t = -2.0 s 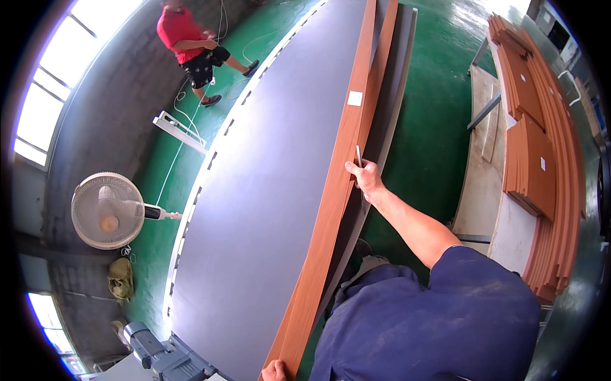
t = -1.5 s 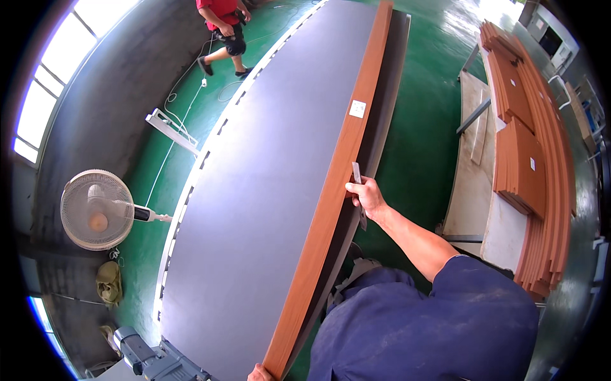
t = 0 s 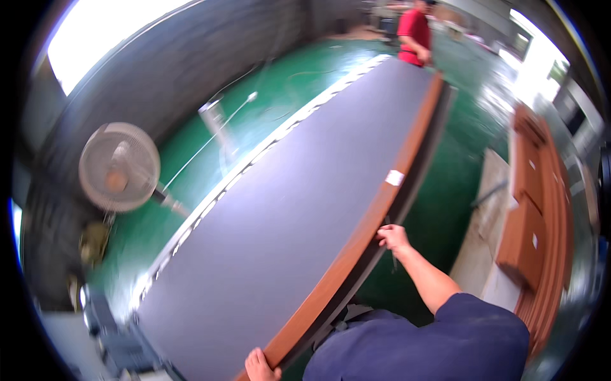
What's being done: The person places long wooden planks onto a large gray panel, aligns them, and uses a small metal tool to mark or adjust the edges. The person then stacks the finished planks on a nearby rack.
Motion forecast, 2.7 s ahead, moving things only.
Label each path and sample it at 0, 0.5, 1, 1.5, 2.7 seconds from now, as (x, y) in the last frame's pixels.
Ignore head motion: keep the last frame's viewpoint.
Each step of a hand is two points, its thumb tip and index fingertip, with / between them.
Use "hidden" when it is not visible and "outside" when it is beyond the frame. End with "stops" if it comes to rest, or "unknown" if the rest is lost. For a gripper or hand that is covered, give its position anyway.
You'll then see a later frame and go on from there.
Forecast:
small flat metal scraper: (391, 244) (416, 276) (462, 262) (479, 212) (475, 127)
long brown wooden plank: (374, 217) (374, 183) stops
left hand: (280, 364)/(260, 347) (344, 286)/(327, 259) (397, 201)/(388, 175) (426, 147)/(423, 128) (445, 116)/(439, 104)
right hand: (379, 228)/(379, 227) (410, 268)/(408, 270) (456, 254)/(454, 255) (473, 209)/(471, 210) (472, 127)/(471, 129)

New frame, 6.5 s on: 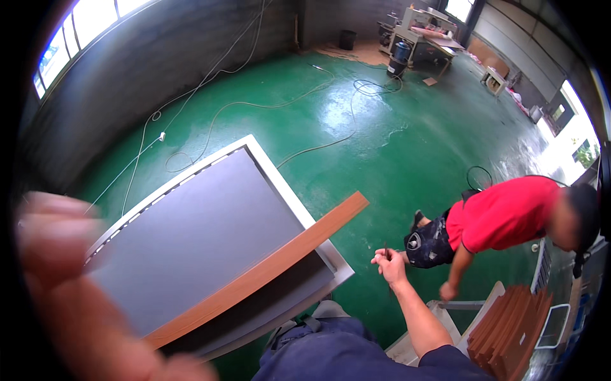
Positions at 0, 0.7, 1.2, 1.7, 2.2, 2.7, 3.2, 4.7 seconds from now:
small flat metal scraper: (388, 255) (347, 189) (358, 186) (367, 219) (368, 216) (352, 227) (336, 239) (316, 251)
long brown wooden plank: (250, 281) (251, 239) (226, 289) stops
left hand: (248, 308)/(186, 210) (207, 296)/(199, 273) (242, 292)/(234, 271) (310, 303)/(305, 288) (363, 223)/(369, 231) (346, 236)/(353, 242) (331, 248)/(338, 253) (312, 261)/(321, 267)
right hand: (385, 253)/(385, 252) (339, 194)/(345, 197) (350, 190)/(353, 192) (372, 226)/(363, 210) (372, 220)/(357, 218) (357, 231)/(341, 231) (339, 243)/(324, 244) (323, 256)/(304, 256)

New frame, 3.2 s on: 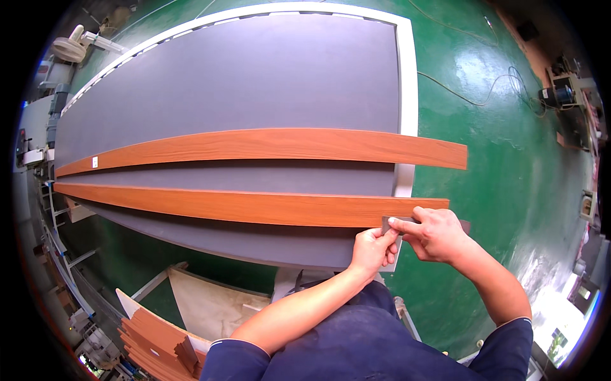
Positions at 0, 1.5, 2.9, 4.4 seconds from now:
small flat metal scraper: (411, 225) (380, 222) (275, 217) (126, 198)
left hand: (395, 226)/(397, 238) (363, 224)/(368, 241) (268, 215)/(274, 233) (129, 199)/(132, 212)
right hand: (410, 236)/(396, 222) (382, 236)/(362, 219) (281, 229)/(261, 213) (126, 206)/(121, 198)

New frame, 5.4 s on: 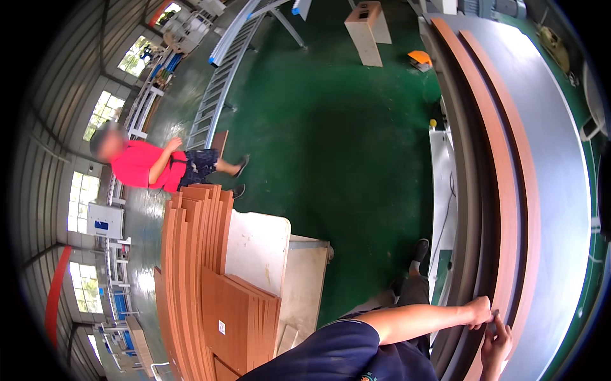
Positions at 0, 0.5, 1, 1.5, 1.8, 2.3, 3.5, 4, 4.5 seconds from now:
small flat metal scraper: (496, 318) (501, 269) (500, 189) (485, 119) (471, 84) (448, 43) (474, 207) (478, 223) (479, 209)
long brown wooden plank: (504, 171) (504, 171) (504, 171) (504, 171) (504, 171) (504, 171) (487, 165) (500, 218) (514, 208)
left hand: (491, 313)/(479, 323) (496, 266)/(487, 275) (497, 188)/(487, 195) (482, 120)/(472, 124) (468, 86)/(461, 90) (446, 46)/(439, 47) (445, 61)/(462, 58) (437, 52)/(458, 55) (437, 34)/(438, 40)
right hand: (489, 330)/(497, 313) (498, 281)/(504, 262) (501, 196)/(503, 181) (484, 122)/(485, 112) (470, 86)/(471, 78) (447, 43)/(448, 39) (487, 208)/(481, 204) (491, 220)/(485, 221) (497, 238)/(493, 234)

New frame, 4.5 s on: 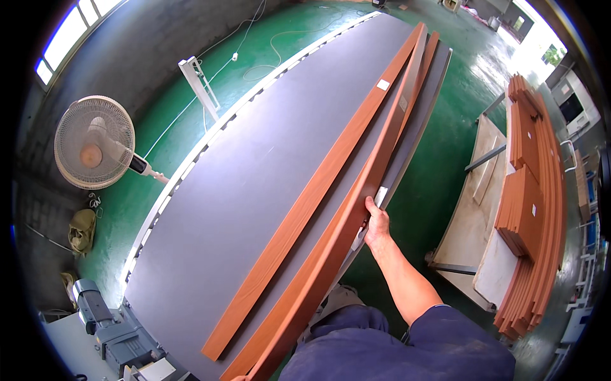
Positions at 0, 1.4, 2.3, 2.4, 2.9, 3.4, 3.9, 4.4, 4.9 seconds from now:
small flat metal scraper: (366, 227) (352, 182) (271, 269) (245, 268) hidden (178, 319) (304, 323) (310, 297) (375, 250)
long brown wooden plank: (355, 205) (330, 176) (231, 358) stops
left hand: (251, 380)/(252, 376) (209, 343)/(213, 350) (264, 321)/(231, 313) (272, 326)/(241, 319) (283, 340)/(259, 340) (280, 349)/(256, 346) (271, 359)/(253, 356) (280, 344)/(260, 338) unknown
right hand: (367, 194)/(364, 199) (339, 180)/(338, 181) (266, 276)/(258, 270) (240, 281)/(229, 274) unknown

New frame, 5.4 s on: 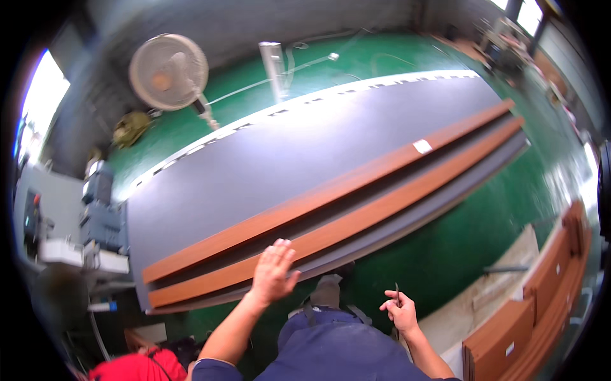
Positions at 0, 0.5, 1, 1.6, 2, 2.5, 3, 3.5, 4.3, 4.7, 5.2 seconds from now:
small flat metal scraper: (397, 300) (455, 293) (490, 273) (536, 191) (535, 143) (521, 112) (520, 115) (518, 117) (509, 123) (503, 128) (494, 135)
left hand: (295, 266)/(290, 244) (408, 230)/(411, 204) (461, 167)/(455, 146) (502, 141)/(494, 126) unknown
right hand: (390, 297)/(388, 289) (452, 282)/(450, 278) (492, 258)/(488, 258) (538, 179)/(533, 181) (534, 140)/(531, 138) (523, 115)/(518, 110) (521, 118)/(517, 116) (520, 118)/(515, 117) (512, 125)/(507, 123) (506, 128)/(501, 126) (499, 135)/(493, 134)

